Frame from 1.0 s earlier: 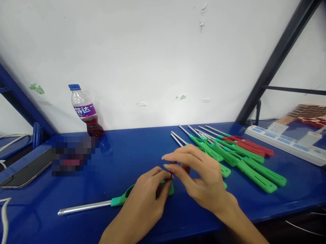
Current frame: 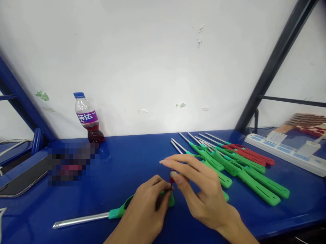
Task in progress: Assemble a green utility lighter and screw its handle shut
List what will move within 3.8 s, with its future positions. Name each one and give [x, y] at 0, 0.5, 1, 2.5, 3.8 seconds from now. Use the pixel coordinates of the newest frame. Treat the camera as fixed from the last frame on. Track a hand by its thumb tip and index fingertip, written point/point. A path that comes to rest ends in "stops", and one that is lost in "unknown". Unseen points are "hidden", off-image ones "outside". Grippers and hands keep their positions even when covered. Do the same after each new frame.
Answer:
green utility lighter: [127, 207] [127, 208] [127, 207] [158, 189] [176, 169]
small clear-handled screwdriver: [172, 180] [171, 182] [182, 180] hidden [154, 170]
left hand: [168, 189]/[174, 200] [168, 190]/[173, 201] [168, 190]/[174, 200] [155, 202]/[173, 183] [142, 179]/[146, 186]
right hand: [176, 174]/[161, 165] [175, 173]/[162, 168] [169, 175]/[164, 170] [171, 178]/[159, 167] [166, 170]/[161, 158]

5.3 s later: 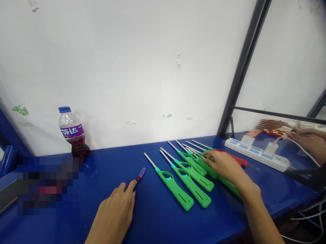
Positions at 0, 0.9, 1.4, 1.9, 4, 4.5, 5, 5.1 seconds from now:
small clear-handled screwdriver: [139, 178] [139, 177] [139, 177] [139, 177] [130, 174] [117, 174] [135, 186] [138, 187]
red utility lighter: [226, 153] [226, 153] [226, 153] [226, 153] [216, 143] [141, 203] [136, 209] [135, 209]
green utility lighter: [203, 162] [194, 166] stops
left hand: [128, 190]/[134, 181] [128, 192]/[134, 180] [128, 191]/[135, 180] [127, 192]/[134, 180] [107, 202]/[121, 188] [95, 189]/[105, 193] [108, 199]/[120, 206] [113, 199]/[123, 209]
right hand: [201, 159]/[203, 155] [197, 165]/[197, 160] [203, 160]/[205, 156] [232, 152]/[234, 148] [222, 148]/[218, 147] [150, 200]/[147, 201] [146, 194]/[146, 194] [147, 188]/[146, 189]

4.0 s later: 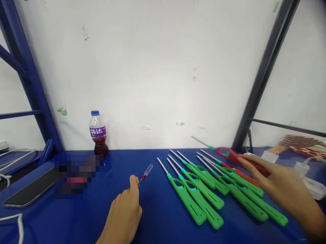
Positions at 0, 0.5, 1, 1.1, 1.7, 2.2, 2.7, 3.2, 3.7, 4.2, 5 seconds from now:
green utility lighter: [182, 193] [182, 193] [182, 193] [182, 193] [182, 193] [182, 193] [182, 193] [182, 193] [182, 191] [166, 200] [132, 218]
small clear-handled screwdriver: [144, 176] [136, 174] [150, 189] [153, 189] [184, 178] [181, 181] [186, 175] [192, 196] hidden hidden [181, 185]
red utility lighter: [232, 156] [155, 207] [149, 212] [148, 211] [147, 211] [143, 215] [146, 215] [163, 198] [197, 187] [246, 172] [246, 172]
left hand: [124, 200]/[136, 189] [119, 185]/[124, 190] [127, 196]/[136, 205] [131, 197]/[138, 208] [149, 221]/[163, 205] [145, 216]/[158, 210] [136, 224]/[157, 211] [150, 199]/[171, 185] [190, 236]/[202, 211] unknown
right hand: [239, 161]/[235, 160] [166, 203]/[162, 205] [161, 198]/[160, 197] [162, 192]/[160, 192] [179, 170]/[183, 185] [176, 175]/[178, 190] [182, 170]/[184, 187] [174, 205]/[182, 210] unknown

